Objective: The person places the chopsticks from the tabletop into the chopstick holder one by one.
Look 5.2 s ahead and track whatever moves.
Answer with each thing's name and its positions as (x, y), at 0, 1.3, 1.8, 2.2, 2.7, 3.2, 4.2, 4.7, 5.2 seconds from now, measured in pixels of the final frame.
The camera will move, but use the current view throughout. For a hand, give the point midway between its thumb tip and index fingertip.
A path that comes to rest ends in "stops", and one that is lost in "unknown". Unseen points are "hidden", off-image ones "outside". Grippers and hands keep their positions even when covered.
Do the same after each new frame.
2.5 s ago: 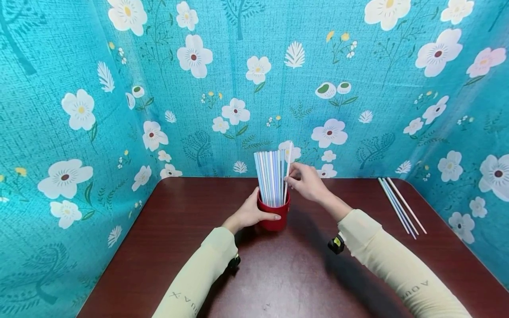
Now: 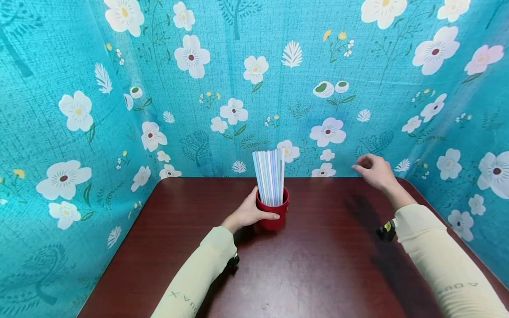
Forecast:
pale green chopstick: hidden hidden (383, 199) (374, 199) (361, 200) (355, 203) (355, 206) (356, 196) (337, 168)

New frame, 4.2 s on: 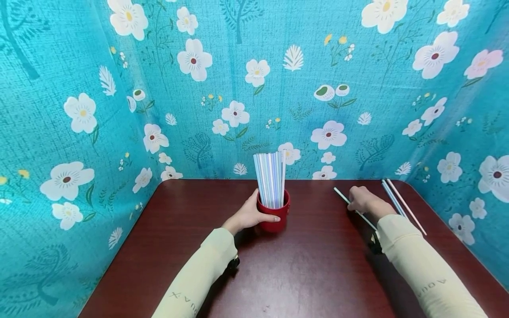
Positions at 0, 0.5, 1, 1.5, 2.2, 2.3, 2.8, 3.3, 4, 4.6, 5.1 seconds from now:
pale green chopstick: (355, 208) (356, 199) (338, 170) (322, 152) (297, 170) (296, 173) (290, 179) stops
right hand: (356, 206) (352, 186) (341, 158) (330, 141) (302, 162) (301, 165) (294, 177) (291, 180) (307, 171) (349, 178) (382, 194)

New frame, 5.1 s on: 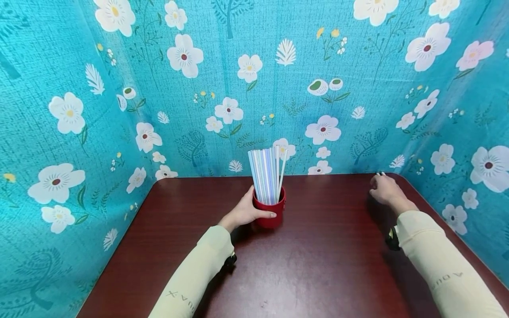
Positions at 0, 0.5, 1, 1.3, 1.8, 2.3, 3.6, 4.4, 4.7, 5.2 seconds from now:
blue chopstick: (393, 203) (393, 203) (394, 202) (392, 204) (383, 203) (374, 202) (349, 202) (343, 205) stops
right hand: (377, 187) (395, 199) (396, 200) (397, 201) (387, 202) (371, 196) (346, 198) (339, 200) stops

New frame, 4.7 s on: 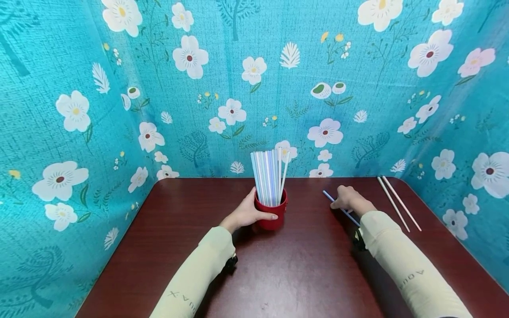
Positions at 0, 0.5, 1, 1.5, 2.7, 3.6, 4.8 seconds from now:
blue chopstick: (344, 209) (346, 209) (351, 206) (343, 194) (309, 157) (290, 171) (283, 177)
right hand: (340, 205) (343, 205) (349, 195) (341, 178) (319, 146) (295, 165) (286, 174)

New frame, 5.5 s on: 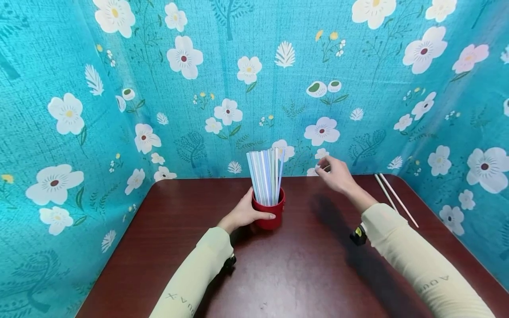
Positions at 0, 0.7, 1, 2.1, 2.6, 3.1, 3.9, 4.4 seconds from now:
pale green chopstick: (391, 201) (391, 201) (391, 201) (382, 197) (377, 198) (366, 200) (356, 209) (356, 207)
right hand: (322, 166) (363, 181) (375, 189) (386, 201) (376, 198) (361, 196) (353, 199) (354, 197)

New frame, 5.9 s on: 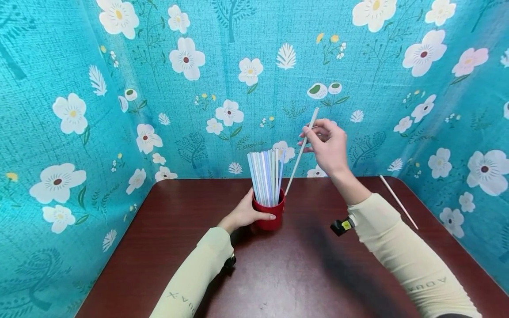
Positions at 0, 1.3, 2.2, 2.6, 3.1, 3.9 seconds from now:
pale green chopstick: (301, 151) (284, 175) stops
right hand: (309, 127) (286, 160) (283, 168) (316, 167) (370, 179) (399, 201)

